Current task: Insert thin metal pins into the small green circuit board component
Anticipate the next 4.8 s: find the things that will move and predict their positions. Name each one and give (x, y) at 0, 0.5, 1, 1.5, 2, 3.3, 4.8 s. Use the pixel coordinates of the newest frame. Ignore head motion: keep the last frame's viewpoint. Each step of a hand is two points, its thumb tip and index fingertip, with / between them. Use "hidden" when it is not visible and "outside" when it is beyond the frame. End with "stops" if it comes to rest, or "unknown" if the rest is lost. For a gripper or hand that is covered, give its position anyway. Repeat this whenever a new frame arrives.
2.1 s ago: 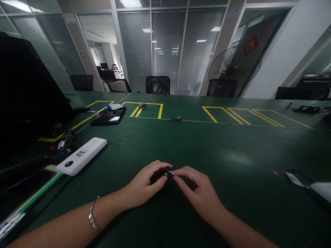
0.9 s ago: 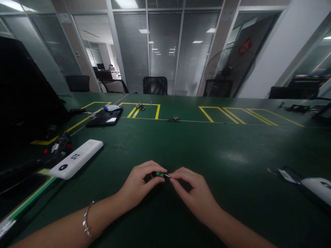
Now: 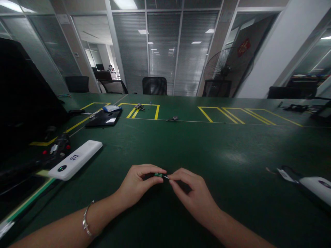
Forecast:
thin metal pin tool: (167, 177) (166, 178) (167, 176) (167, 175) (171, 170) (167, 171) (169, 176)
left hand: (163, 180)/(167, 172) (164, 181)/(167, 174) (164, 179)/(168, 173) (164, 177)/(167, 172) (165, 188)/(176, 190) (159, 181)/(166, 168) (161, 187)/(171, 171)
right hand: (172, 182)/(165, 181) (173, 182)/(165, 182) (173, 181)/(165, 179) (173, 179)/(167, 179) (176, 175)/(170, 176) (177, 185)/(167, 171) (173, 185)/(170, 164)

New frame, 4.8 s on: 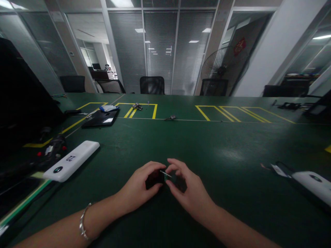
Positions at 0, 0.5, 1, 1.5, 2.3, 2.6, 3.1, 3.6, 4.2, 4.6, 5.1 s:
small green circuit board component in black housing: (160, 176) (160, 179) (162, 175) (161, 177) (159, 175) (157, 173) (158, 172) (158, 173) (156, 169) (161, 171) (156, 176)
left hand: (159, 186)/(168, 169) (164, 189)/(169, 166) (162, 182)/(168, 170) (160, 182)/(166, 173) (161, 181)/(164, 171) (159, 177)/(161, 172) (159, 177)/(163, 171) (159, 178)/(163, 172) (159, 173)/(159, 166) (160, 173)/(165, 168) (163, 183)/(166, 174)
right hand: (171, 183)/(167, 162) (171, 184)/(165, 165) (170, 182)/(166, 165) (172, 178)/(167, 167) (174, 176)/(166, 173) (174, 178)/(165, 177) (173, 178)/(163, 174) (172, 179)/(162, 175) (171, 179)/(164, 177) (170, 179)/(164, 178) (168, 183)/(161, 180)

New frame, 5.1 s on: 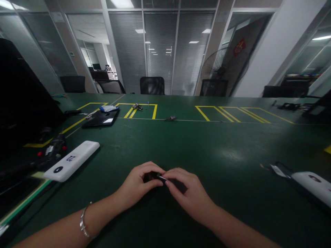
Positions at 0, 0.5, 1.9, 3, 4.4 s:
small green circuit board component in black housing: (156, 176) (159, 171) (159, 172) (159, 182) (163, 179)
thin metal pin tool: (163, 178) (165, 171) (167, 169) (165, 177) (160, 174)
left hand: (163, 183)/(166, 174) (159, 176)/(163, 168) (159, 173)/(164, 172) (167, 195)/(165, 180) (164, 184)/(167, 174)
right hand: (168, 182)/(161, 180) (173, 177)/(165, 175) (173, 174)/(166, 173) (168, 188)/(161, 177) (164, 191)/(162, 173)

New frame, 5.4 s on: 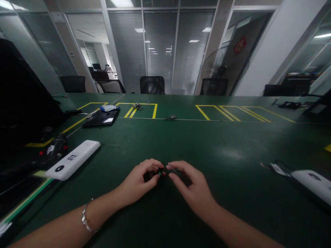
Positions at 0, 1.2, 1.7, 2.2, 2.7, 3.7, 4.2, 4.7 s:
thin metal pin tool: (171, 168) (166, 172) (166, 173) (166, 174) (166, 174) (163, 178) (164, 174) (165, 173)
right hand: (172, 176)/(168, 167) (172, 174)/(166, 174) (172, 175)/(167, 175) (171, 176)/(166, 176) (171, 177)/(165, 177) (167, 180)/(163, 182) (169, 177)/(164, 177) (170, 177)/(165, 178)

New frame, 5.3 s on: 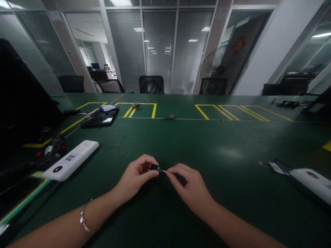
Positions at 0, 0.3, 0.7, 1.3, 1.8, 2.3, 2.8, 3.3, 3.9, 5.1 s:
small green circuit board component in black housing: (157, 169) (157, 168) (156, 173) (158, 172) (158, 182) (158, 180) (158, 181) (160, 174) (160, 177) (161, 174)
thin metal pin tool: (165, 172) (166, 170) (165, 173) (165, 172) (165, 168) (166, 174) (166, 180) (169, 176) (166, 181) (167, 170)
left hand: (158, 173)/(158, 167) (158, 171)/(161, 163) (161, 177)/(162, 171) (161, 176)/(163, 170) (160, 178)/(161, 184) (165, 193)/(158, 177) (164, 192)/(164, 177) (163, 184)/(163, 167) (163, 188)/(165, 171) (160, 178)/(165, 167)
right hand: (170, 175)/(165, 176) (171, 173)/(166, 175) (170, 174)/(164, 176) (168, 174)/(162, 177) (171, 172)/(165, 173) (170, 181)/(164, 175) (168, 183)/(164, 179) (169, 179)/(164, 172) (168, 183)/(162, 177) (169, 173)/(167, 178)

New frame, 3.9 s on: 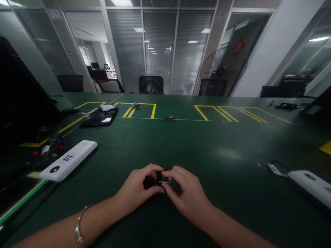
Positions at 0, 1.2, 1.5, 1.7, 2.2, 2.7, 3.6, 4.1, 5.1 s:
small green circuit board component in black housing: (159, 178) (160, 175) (159, 174) (158, 174) (159, 170) (160, 172) (157, 174) (157, 174) (158, 177)
thin metal pin tool: (165, 182) (166, 171) (165, 171) (164, 172) (166, 169) (164, 172) (164, 174) (164, 173) (162, 177)
left hand: (162, 189)/(164, 172) (159, 180)/(164, 168) (158, 180)/(163, 169) (158, 179)/(163, 169) (157, 172)/(162, 162) (158, 173)/(163, 168) (160, 178)/(165, 171) (160, 178)/(164, 171) (161, 181)/(167, 175)
right hand: (167, 184)/(161, 179) (168, 174)/(166, 179) (169, 173)/(166, 180) (169, 173)/(166, 180) (171, 170)/(168, 178) (169, 173)/(168, 181) (169, 174)/(170, 182) (168, 174)/(168, 182) (166, 178)/(166, 183)

